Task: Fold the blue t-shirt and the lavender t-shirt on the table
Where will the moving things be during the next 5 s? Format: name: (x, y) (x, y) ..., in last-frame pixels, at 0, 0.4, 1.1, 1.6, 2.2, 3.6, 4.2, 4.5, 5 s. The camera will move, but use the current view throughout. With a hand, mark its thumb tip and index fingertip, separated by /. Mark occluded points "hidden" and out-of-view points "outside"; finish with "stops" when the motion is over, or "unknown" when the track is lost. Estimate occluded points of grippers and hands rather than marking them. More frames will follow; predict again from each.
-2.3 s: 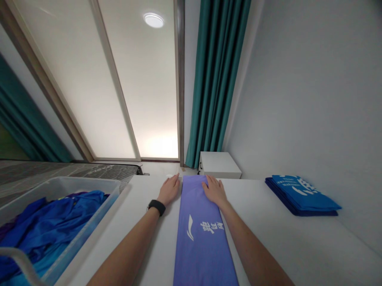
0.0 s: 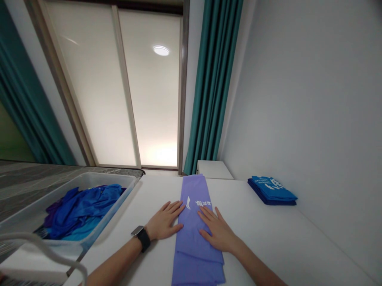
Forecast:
lavender t-shirt: (196, 219) (196, 217) (196, 218) (197, 218) (196, 217) (195, 210) stops
right hand: (200, 232)/(197, 213) (199, 227)/(197, 210) (200, 280)/(198, 271) (202, 259)/(199, 262) (202, 269)/(195, 249) (199, 205)/(199, 208) (201, 205)/(201, 207) stops

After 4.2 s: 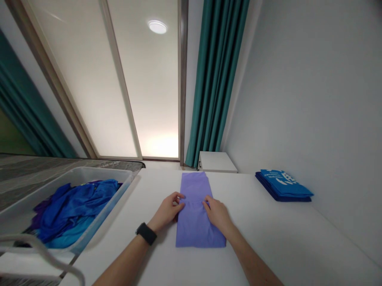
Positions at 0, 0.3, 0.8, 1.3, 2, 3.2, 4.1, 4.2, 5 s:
left hand: (186, 204)/(184, 199) (184, 200)/(183, 198) (183, 204)/(183, 199) (177, 197)/(180, 194) (198, 226)/(197, 207) (198, 225)/(199, 207) (180, 200)/(184, 196) (180, 200)/(184, 197) (183, 199)/(185, 199)
right hand: (204, 202)/(204, 204) (205, 200)/(205, 203) (203, 200)/(203, 201) (204, 199)/(203, 200) (207, 196)/(205, 198) (208, 199)/(207, 200) (211, 199)/(206, 198) stops

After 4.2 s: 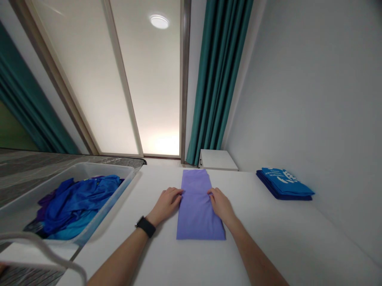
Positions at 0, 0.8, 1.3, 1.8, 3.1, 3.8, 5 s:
lavender t-shirt: (198, 203) (197, 203) (196, 202) (198, 199) (198, 210) (199, 210) (203, 232)
left hand: (181, 197)/(185, 194) (184, 195)/(186, 196) (182, 194)/(184, 194) (188, 206)/(192, 195) (187, 259)/(192, 254) (180, 245)/(193, 215) (183, 222)/(182, 220)
right hand: (212, 196)/(207, 195) (211, 195)/(207, 193) (199, 201)/(197, 194) (192, 211)/(192, 198) (198, 227)/(192, 216) (208, 247)/(196, 235) (202, 206)/(203, 207)

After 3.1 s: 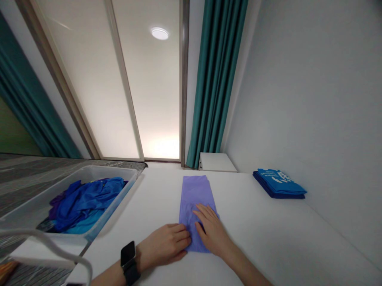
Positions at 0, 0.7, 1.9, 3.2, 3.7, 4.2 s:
lavender t-shirt: (197, 207) (198, 206) (202, 227) (203, 226) stops
left hand: (188, 250)/(192, 247) (181, 239)/(192, 211) (183, 218)/(183, 216) (191, 200)/(191, 204) (191, 197)/(188, 203) (190, 196)/(188, 203)
right hand: (197, 222)/(192, 213) (207, 240)/(195, 229) (201, 204)/(202, 206) (201, 198)/(202, 203) (204, 195)/(204, 201) (207, 195)/(208, 201)

